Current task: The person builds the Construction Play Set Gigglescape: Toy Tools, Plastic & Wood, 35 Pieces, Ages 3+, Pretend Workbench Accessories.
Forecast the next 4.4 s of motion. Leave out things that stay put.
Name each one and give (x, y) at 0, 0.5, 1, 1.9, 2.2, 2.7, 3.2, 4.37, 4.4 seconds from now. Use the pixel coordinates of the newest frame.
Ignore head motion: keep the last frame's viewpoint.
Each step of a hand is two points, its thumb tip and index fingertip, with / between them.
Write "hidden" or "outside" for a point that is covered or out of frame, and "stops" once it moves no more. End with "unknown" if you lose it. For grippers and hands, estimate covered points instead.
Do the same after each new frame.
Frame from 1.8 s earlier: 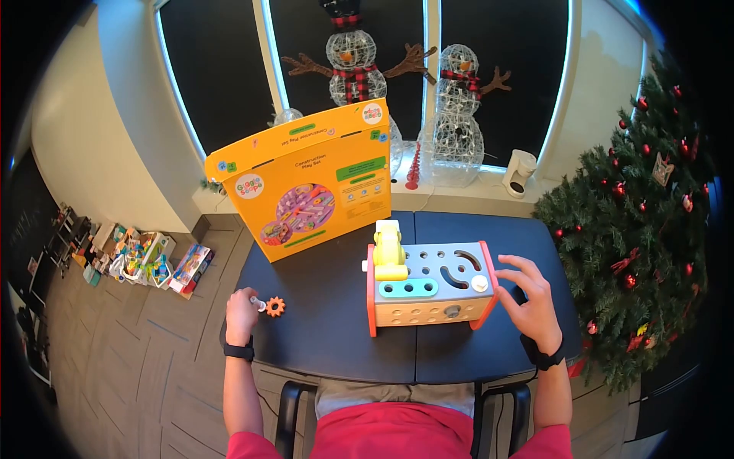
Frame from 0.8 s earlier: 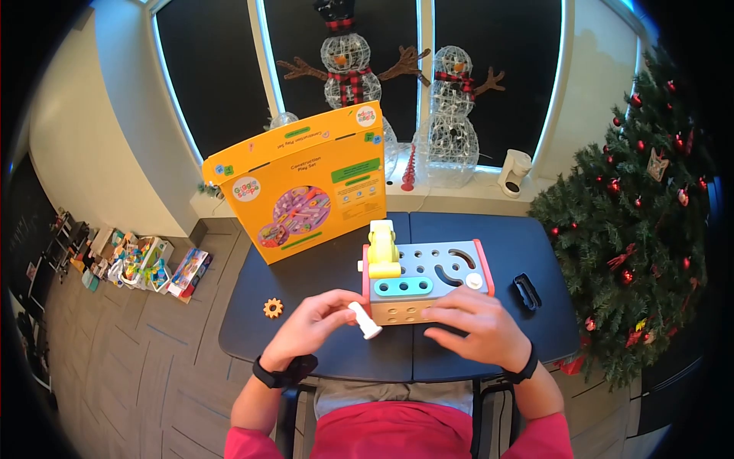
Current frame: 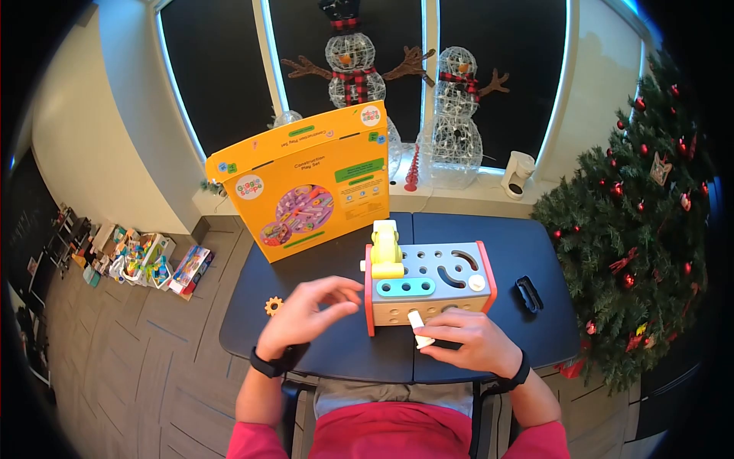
white toy bolt: (420, 329) (437, 325) (438, 325) (439, 326) (440, 326) (435, 330) (421, 334) (416, 324) (416, 324)
orange toy gear: (273, 306) (278, 309) (278, 303) (327, 295) (374, 311) (417, 314) (423, 310) stops
left hand: (353, 305)/(359, 288) (281, 299)/(274, 282) (281, 311)/(272, 295) (314, 295)/(315, 280) (359, 309)/(361, 299) (405, 316)/(408, 306) stops
right hand: (427, 347)/(418, 330) (441, 342)/(435, 324) (442, 341)/(437, 323) (443, 342)/(440, 322) (443, 342)/(440, 323) (440, 345)/(436, 328) (423, 348)/(420, 331) (417, 333)/(427, 311) (417, 333)/(428, 309)

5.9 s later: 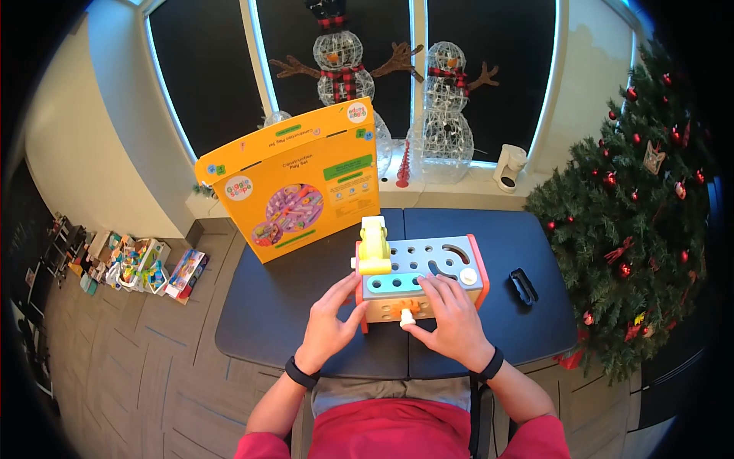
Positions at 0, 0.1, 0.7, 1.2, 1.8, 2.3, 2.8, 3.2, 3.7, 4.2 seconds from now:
white toy bolt: (407, 319) (406, 318) (405, 318) (426, 328) stops
left hand: (364, 301)/(356, 276) (366, 301)/(360, 275) (358, 285)/(354, 264) (364, 251)/(366, 221) (372, 261)/(374, 234) (375, 269)/(371, 249) (378, 275)/(373, 255) stops
right hand: (408, 322)/(423, 275) (408, 322)/(422, 276) (409, 319)/(422, 273) (403, 287)/(399, 252) (444, 265)/(444, 234) (431, 303)/(425, 277) (427, 297)/(408, 281) (429, 304)/(412, 291) (426, 328)/(410, 319) (431, 301)/(416, 288)

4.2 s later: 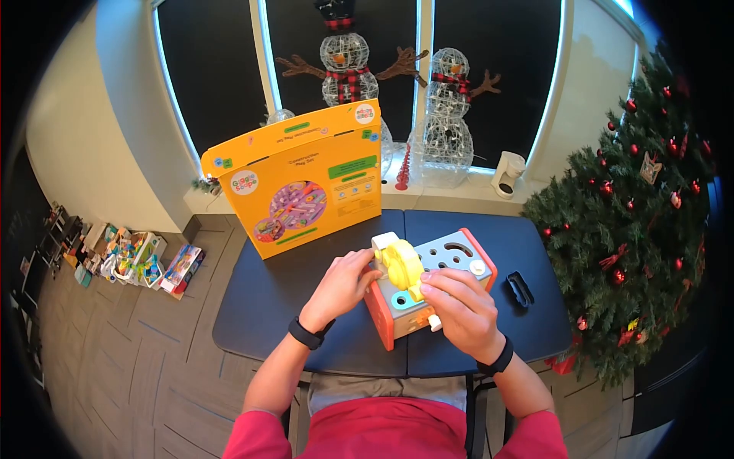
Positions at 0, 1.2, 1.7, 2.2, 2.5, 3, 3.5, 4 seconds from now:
toy workbench with yellow saw: (429, 285) (431, 282) (432, 284) (430, 284) (430, 284) (434, 284) (430, 279) (422, 264)
left hand: (378, 272)/(374, 255) (375, 271)/(376, 252) (377, 273)/(375, 254) (377, 274)/(375, 255) (376, 274)/(375, 252) (396, 322)/(377, 247) (382, 310)/(372, 239) (370, 283)/(366, 228)
right hand: (436, 298)/(423, 283) (430, 324)/(416, 317) (434, 294)/(421, 278) (433, 308)/(421, 300) (430, 324)/(418, 318) (437, 303)/(436, 277) (517, 266)/(523, 254) (518, 307)/(532, 289)

